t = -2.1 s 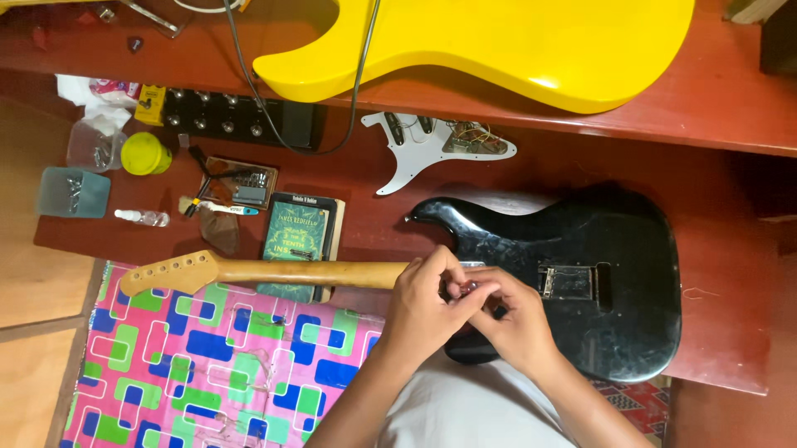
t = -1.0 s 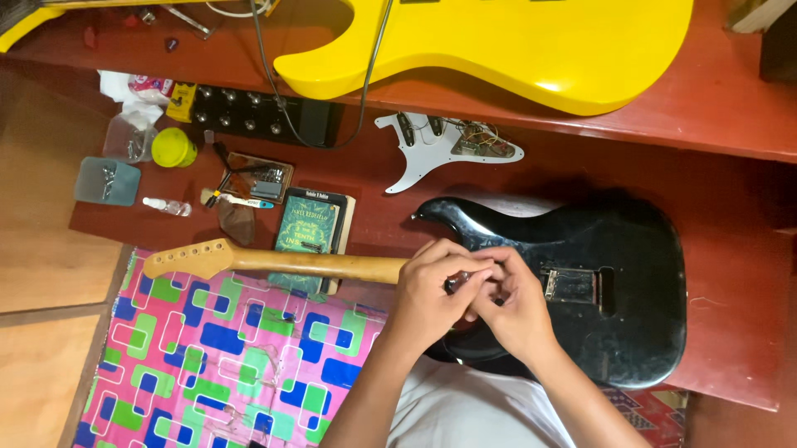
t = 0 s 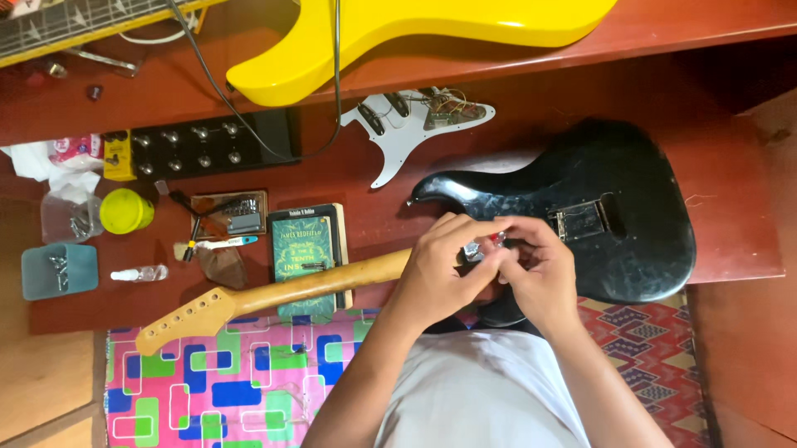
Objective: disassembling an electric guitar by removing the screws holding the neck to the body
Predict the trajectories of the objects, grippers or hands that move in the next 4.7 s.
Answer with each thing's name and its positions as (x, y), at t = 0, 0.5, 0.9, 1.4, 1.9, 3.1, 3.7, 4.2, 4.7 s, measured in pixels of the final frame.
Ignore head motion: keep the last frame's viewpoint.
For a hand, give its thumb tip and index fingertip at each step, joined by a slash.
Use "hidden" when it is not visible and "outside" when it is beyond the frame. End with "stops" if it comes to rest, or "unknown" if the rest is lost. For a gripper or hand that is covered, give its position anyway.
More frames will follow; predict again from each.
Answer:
left hand: (502, 251)/(509, 228) (509, 248)/(501, 235) (515, 249)/(497, 236) (520, 248)/(511, 226) (513, 239)/(513, 225) (519, 251)/(496, 239) (509, 250)/(492, 243) (514, 242)/(487, 236) (516, 242)/(494, 228)
right hand: (500, 254)/(499, 222) (494, 259)/(493, 237) (487, 260)/(484, 235) (502, 246)/(492, 222) (503, 251)/(495, 229) (491, 257)/(491, 235) (496, 260)/(486, 234) (488, 260)/(485, 230) (490, 246)/(485, 227)

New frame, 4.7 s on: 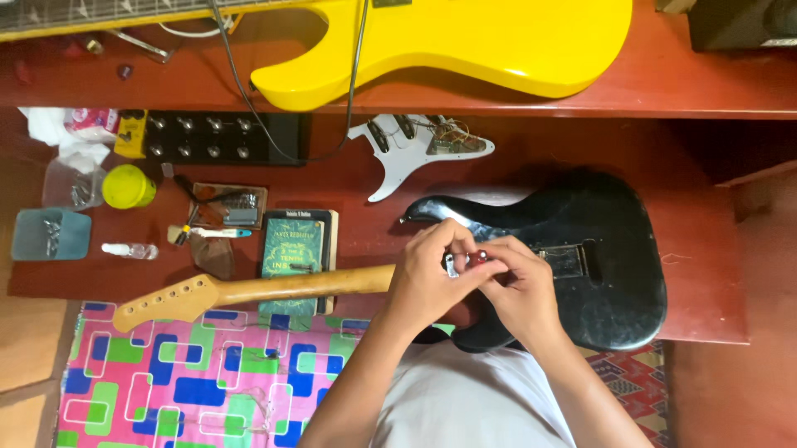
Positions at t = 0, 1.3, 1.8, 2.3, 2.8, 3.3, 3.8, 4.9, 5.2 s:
red-handled screwdriver: (478, 258) (506, 266) (495, 259) (488, 250) (486, 254) (489, 260) (479, 247) (498, 219) (537, 235)
long neck screw: hidden (458, 281) (457, 280) (457, 281) (453, 278) (452, 277) (453, 276) (320, 260) (297, 255)
left hand: (495, 268)/(476, 251) (459, 283)/(459, 278) (459, 280)/(451, 282) (463, 280)/(458, 279) (454, 284)/(459, 275) (454, 282)/(457, 274) (460, 277)/(453, 279) (332, 254)/(330, 247) (309, 256)/(310, 249)
right hand: (473, 270)/(470, 251) (504, 269)/(503, 257) (494, 269)/(507, 234) (493, 250)/(498, 220) (488, 258)/(491, 236) (488, 257)/(494, 244) (476, 252)/(486, 227) (512, 209)/(506, 207) (545, 221)/(543, 223)

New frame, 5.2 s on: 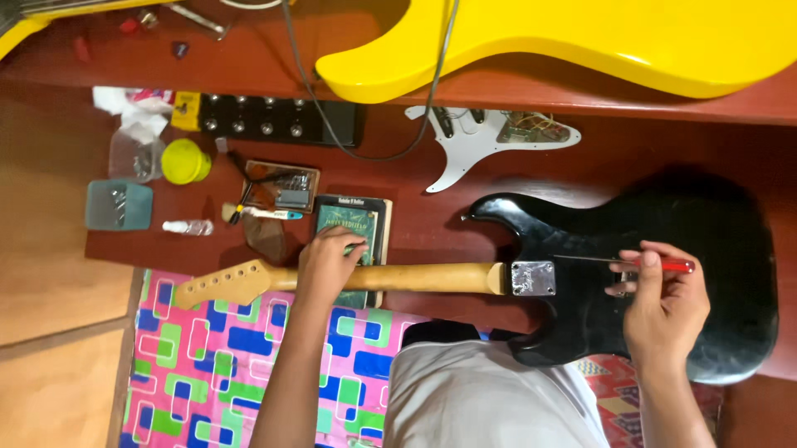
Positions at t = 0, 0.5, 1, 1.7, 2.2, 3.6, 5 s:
red-handled screwdriver: (638, 263) (629, 288) (630, 288) (618, 273) (615, 271) (602, 249) (596, 246)
long neck screw: (350, 248) (349, 256) (368, 258) hidden hidden hidden hidden
left hand: (363, 249)/(364, 242) (363, 255)/(363, 250) (375, 260)/(374, 253) (625, 279)/(646, 264) (638, 283)/(640, 255) (635, 254)/(610, 231) (623, 256)/(616, 243)
right hand: (654, 248)/(647, 247) (644, 279)/(640, 283) (637, 281)/(634, 281) (604, 280)/(614, 265) (603, 275)/(606, 243) (593, 260)/(596, 243) (594, 259)/(589, 245)

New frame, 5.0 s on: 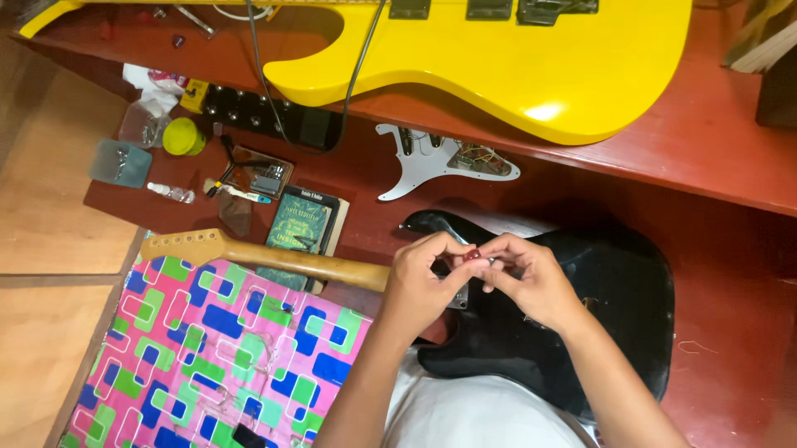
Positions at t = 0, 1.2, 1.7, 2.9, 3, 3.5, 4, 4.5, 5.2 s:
red-handled screwdriver: (472, 255) (484, 263) (479, 256) (493, 268) (489, 269) (487, 277) (486, 271) (481, 270) (479, 263)
left hand: (480, 263)/(476, 250) (496, 275)/(479, 267) (492, 264)/(482, 250) (506, 277)/(499, 259) (501, 281)/(489, 257) (490, 289)/(496, 273) (485, 284)/(482, 263) (493, 280)/(481, 261) (491, 273)/(479, 256)
right hand: (479, 271)/(476, 257) (468, 280)/(466, 265) (475, 276)/(471, 251) (476, 283)/(487, 261) (476, 277)/(482, 259) (487, 284)/(489, 254) (474, 282)/(478, 258) (477, 276)/(479, 262) (473, 286)/(478, 255)

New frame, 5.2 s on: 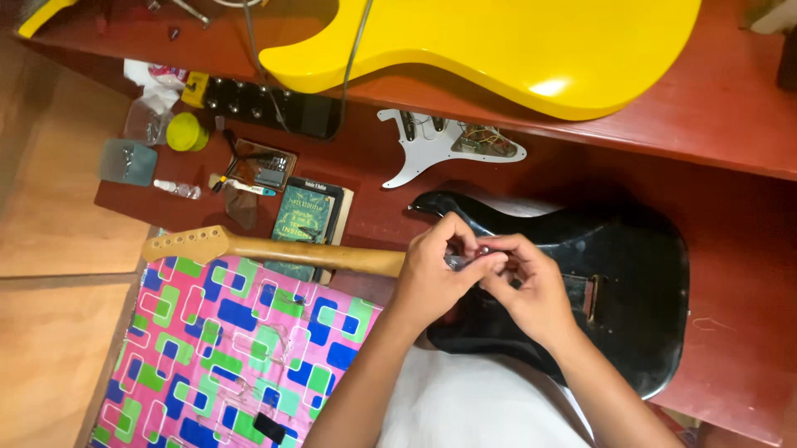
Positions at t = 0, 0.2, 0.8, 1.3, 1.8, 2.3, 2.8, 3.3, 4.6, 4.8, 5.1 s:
red-handled screwdriver: (482, 251) (493, 247) (480, 258) (484, 253) (499, 239) (486, 240) (483, 244) (491, 234) (483, 248) (495, 245) (506, 253)
left hand: (494, 261)/(481, 244) (507, 262)/(506, 238) (494, 265)/(478, 251) (505, 263)/(494, 234) (501, 236)/(509, 225) (488, 238)/(490, 229) (487, 250)/(482, 226) (496, 248)/(498, 217) (495, 262)/(484, 242) (462, 243)/(472, 232) (469, 269)/(476, 266)
right hand: (477, 275)/(482, 243) (488, 257)/(492, 233) (472, 268)/(471, 251) (479, 255)/(479, 245) (495, 254)/(513, 232) (477, 258)/(497, 242) (465, 258)/(483, 240) (484, 242)/(488, 235) (484, 256)/(479, 241) (493, 254)/(488, 225) (488, 252)/(486, 239)

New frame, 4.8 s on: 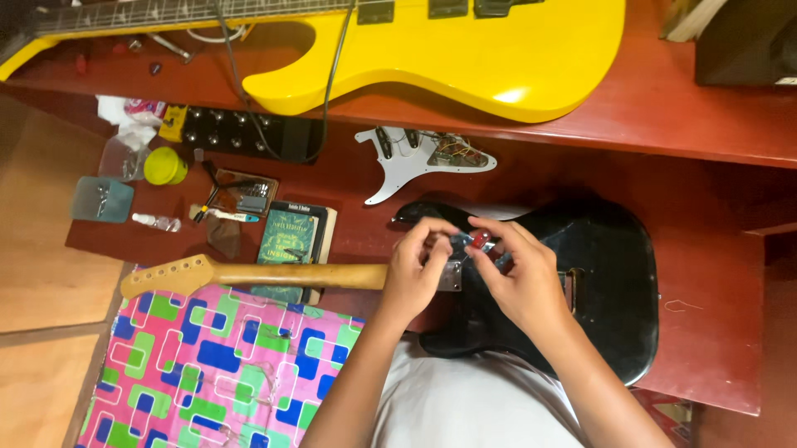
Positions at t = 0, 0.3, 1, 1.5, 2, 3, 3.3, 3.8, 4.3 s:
red-handled screwdriver: (479, 240) (490, 247) (531, 233) (460, 266) (438, 260) (242, 213) (236, 205) (222, 206) (244, 196)
chrome neck plate: (451, 275) (451, 275) (451, 275) (440, 272) (419, 265) (232, 200) hidden hidden hidden
long neck screw: hidden (459, 263) (460, 256) (310, 251) hidden hidden hidden hidden hidden
black and orange hand tool: (223, 184) (223, 184) (223, 184) (223, 184) (223, 184) (216, 180) (224, 203) (219, 180) (184, 161)
left hand: (449, 243)/(457, 232) (456, 272)/(462, 268) (465, 256)/(465, 253) (309, 261)/(314, 242) (291, 244)/(297, 240) (206, 207)/(214, 198) (208, 207)/(209, 200) (201, 185)/(205, 175) (167, 164)/(168, 157)
right hand: (478, 250)/(472, 222) (474, 247)/(471, 236) (535, 224)/(522, 214) (444, 291)/(461, 265) (417, 274)/(428, 255) (232, 214)/(240, 210) (234, 210)/(243, 206) (224, 207)/(227, 206) (211, 210)/(210, 208)

